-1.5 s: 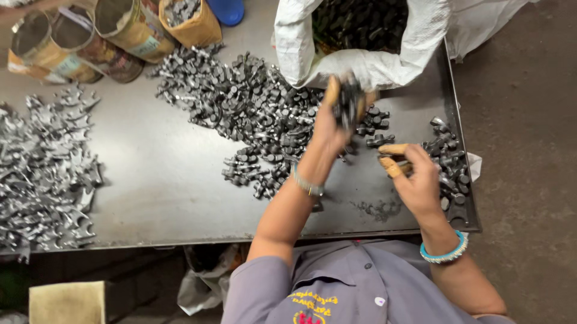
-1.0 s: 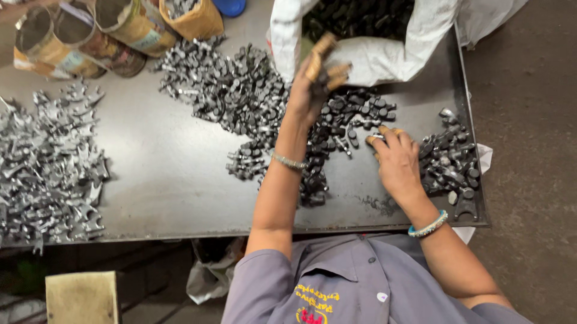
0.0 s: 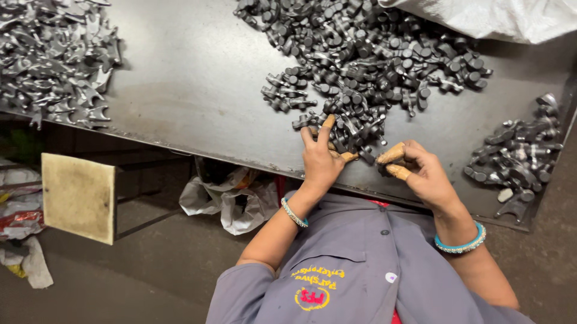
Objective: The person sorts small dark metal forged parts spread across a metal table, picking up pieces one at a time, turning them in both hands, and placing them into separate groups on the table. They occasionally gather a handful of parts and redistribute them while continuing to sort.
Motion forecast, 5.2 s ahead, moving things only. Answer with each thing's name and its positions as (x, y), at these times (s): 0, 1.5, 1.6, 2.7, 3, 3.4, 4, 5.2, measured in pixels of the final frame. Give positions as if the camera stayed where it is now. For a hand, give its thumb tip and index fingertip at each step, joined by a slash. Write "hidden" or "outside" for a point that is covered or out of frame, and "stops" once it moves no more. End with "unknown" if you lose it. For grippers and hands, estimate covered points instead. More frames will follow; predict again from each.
dark forged rocker arm: (365, 156) (415, 164) (406, 166) hidden hidden hidden hidden hidden
dark forged rocker arm: hidden (407, 139) (407, 139) (455, 158) (387, 180) (383, 183) (370, 183) hidden
dark forged rocker arm: hidden hidden hidden (439, 130) (439, 130) (440, 136) (387, 166) hidden
left hand: (350, 151)/(331, 116) (398, 153)/(401, 157) (393, 150)/(401, 156) (396, 161)/(413, 169) (390, 151)/(413, 172) (395, 162)/(412, 174) (377, 148)/(398, 163) (377, 149)/(407, 159)
right hand: (391, 170)/(383, 161) (435, 155)/(426, 158) (419, 164)/(418, 156) (468, 153)/(467, 144) (429, 162)/(436, 152) (452, 147)/(464, 139) (405, 134)/(429, 121) (440, 141)/(432, 120)

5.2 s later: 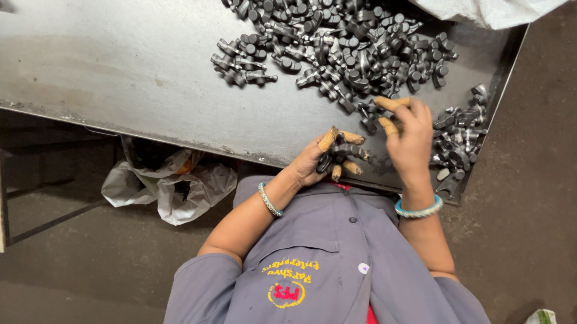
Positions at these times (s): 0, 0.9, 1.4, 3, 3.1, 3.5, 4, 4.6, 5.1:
dark forged rocker arm: (377, 110) (392, 138) hidden hidden hidden hidden hidden hidden hidden
dark forged rocker arm: hidden hidden hidden hidden (394, 107) (368, 133) (347, 141) hidden hidden
dark forged rocker arm: hidden hidden hidden hidden hidden hidden hidden (353, 100) (393, 127)
right hand: (388, 124)/(382, 104) (405, 146)/(397, 128) (362, 130)/(374, 114) (383, 119)/(394, 99) (386, 111)/(395, 97) (379, 137)/(392, 128) (359, 152)/(368, 135) (354, 105)/(352, 93) (399, 134)/(394, 117)

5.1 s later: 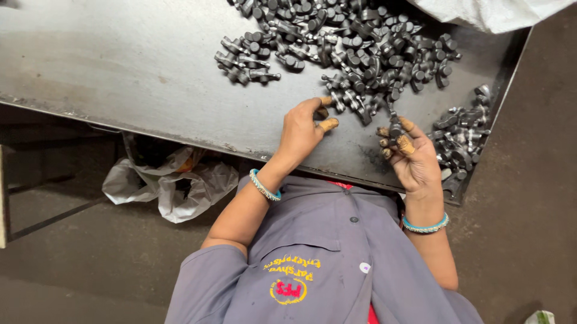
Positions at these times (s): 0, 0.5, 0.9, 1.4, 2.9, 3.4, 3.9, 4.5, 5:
dark forged rocker arm: (395, 127) (374, 129) (373, 134) hidden hidden hidden hidden hidden hidden
handful of dark metal parts: hidden hidden hidden hidden (333, 151) (321, 138) (330, 149) (332, 148) (331, 153)
dark forged rocker arm: hidden hidden hidden hidden (363, 127) (374, 128) (344, 141) hidden hidden
dark forged rocker arm: hidden hidden hidden hidden (346, 118) (346, 118) (362, 125) (373, 139) (339, 149)
dark forged rocker arm: hidden hidden hidden hidden hidden hidden (378, 103) (378, 103) (379, 124)
left hand: (336, 122)/(328, 101) (348, 125)/(353, 126) (350, 129)/(355, 131) (354, 127)/(358, 127) (338, 124)/(355, 137) (336, 134)/(339, 124) (326, 111)/(357, 128) (326, 119)/(350, 132) (325, 126)/(350, 134)
right hand: (400, 134)/(396, 117) (384, 138)/(378, 122) (383, 143)/(379, 124) (366, 131)/(375, 109) (375, 141)/(378, 127) (385, 138)/(389, 126) (369, 138)/(376, 123) (388, 145)/(387, 127) (361, 128)/(378, 118)

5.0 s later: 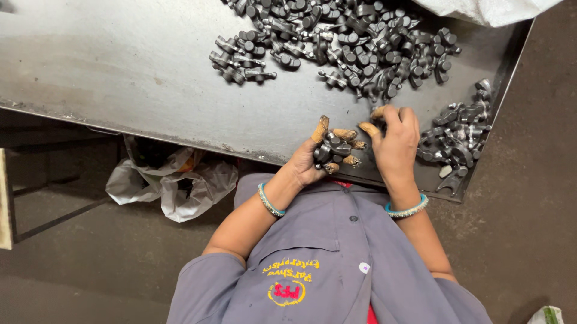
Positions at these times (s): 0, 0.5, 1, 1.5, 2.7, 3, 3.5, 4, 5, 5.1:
dark forged rocker arm: (379, 121) (391, 134) (345, 144) hidden hidden hidden hidden hidden hidden hidden
dark forged rocker arm: hidden (389, 96) (389, 93) (395, 121) hidden hidden hidden hidden hidden hidden
dark forged rocker arm: hidden hidden hidden hidden hidden (379, 119) (374, 104) (480, 88) (487, 87) (487, 87)
dark forged rocker arm: hidden hidden hidden hidden hidden hidden hidden (335, 108) (382, 133) (378, 136)
left hand: (324, 124)/(350, 131) (331, 129)/(359, 136) (331, 130)/(364, 137) (335, 133)/(367, 140) outside (344, 72)/(345, 35) (328, 105)/(335, 61) (339, 125)/(344, 97) (356, 152)/(361, 111) (364, 154)/(361, 120)
right hand: (361, 126)/(378, 115) (402, 134)/(394, 126) (376, 105)/(401, 87) (407, 126)/(407, 114) (360, 113)/(378, 80) (375, 120)/(378, 112) (356, 112)/(373, 93) (480, 98)/(486, 89) (389, 137)/(393, 113) (388, 139)/(390, 116)

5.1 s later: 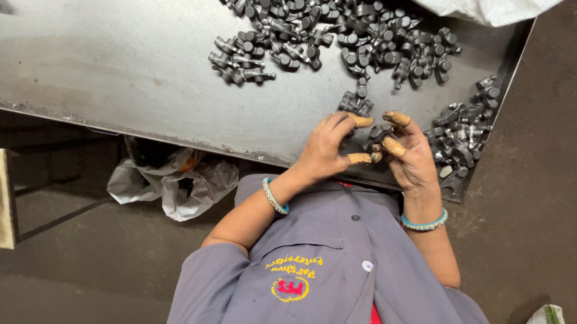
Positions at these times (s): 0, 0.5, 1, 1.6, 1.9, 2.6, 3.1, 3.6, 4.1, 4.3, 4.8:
dark forged rocker arm: (378, 136) (372, 146) (370, 145) hidden hidden hidden hidden hidden hidden hidden hidden
dark forged rocker arm: (364, 108) (364, 108) (364, 108) (363, 113) (372, 133) (368, 138) (388, 141) (396, 141) (389, 145) (343, 144) hidden
dark forged rocker arm: (362, 87) (362, 87) (362, 87) (362, 87) (362, 87) (362, 87) (362, 87) (362, 87) (362, 87) (362, 87) (371, 105)
handful of dark metal parts: hidden hidden hidden hidden (316, 127) (315, 129) (315, 130) (315, 130) (319, 132) (336, 147) (313, 126)
left hand: (364, 155)/(362, 120) (354, 134)/(357, 132) (356, 140)/(358, 136) (345, 124)/(350, 130) (340, 126)/(334, 113) (338, 129)/(334, 114) (341, 128)/(337, 114) (339, 128)/(335, 117) (333, 131)/(341, 124) (330, 116)/(351, 133) (333, 121)/(334, 100)
right hand: (388, 139)/(390, 116) (381, 140)/(381, 127) (379, 135)/(381, 133) (371, 127)/(372, 108) (362, 143)/(374, 122) (363, 146)/(386, 130) (397, 143)/(390, 125) (406, 145)/(389, 125) (395, 147)/(387, 126) (362, 144)/(364, 124) (370, 117)/(379, 101)

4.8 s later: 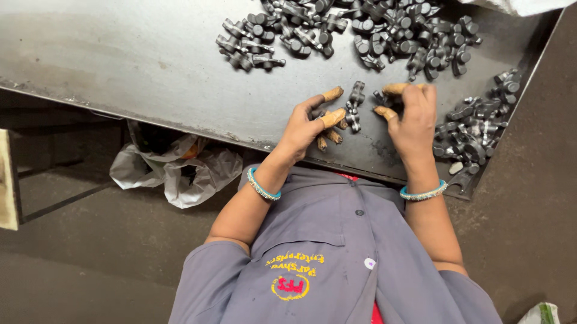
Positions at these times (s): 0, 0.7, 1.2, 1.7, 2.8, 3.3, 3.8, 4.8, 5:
dark forged rocker arm: (381, 97) (395, 132) (387, 133) hidden hidden hidden hidden hidden hidden
dark forged rocker arm: (353, 120) (350, 126) (347, 133) hidden hidden hidden hidden hidden hidden
dark forged rocker arm: (356, 95) (356, 95) (356, 95) (363, 105) (365, 128) (376, 129) hidden hidden hidden
handful of dark metal parts: (320, 117) (337, 130) (336, 142) (330, 140) (319, 126) (332, 119) hidden hidden hidden
cluster of dark metal parts: hidden hidden hidden hidden hidden (271, 40) (271, 40) (296, 52) (322, 84)
left hand: (341, 113)/(343, 91) (357, 132)/(364, 119) (353, 127)/(363, 123) (337, 118)/(348, 121) (314, 94)/(340, 100) (341, 87)/(354, 93) unknown
right hand: (379, 109)/(390, 93) (403, 141)/(409, 122) (383, 145)/(409, 127) (374, 105)/(358, 84) (368, 133)/(369, 117) (394, 124)/(395, 112) outside (309, 86)/(295, 28) (333, 114)/(317, 61)

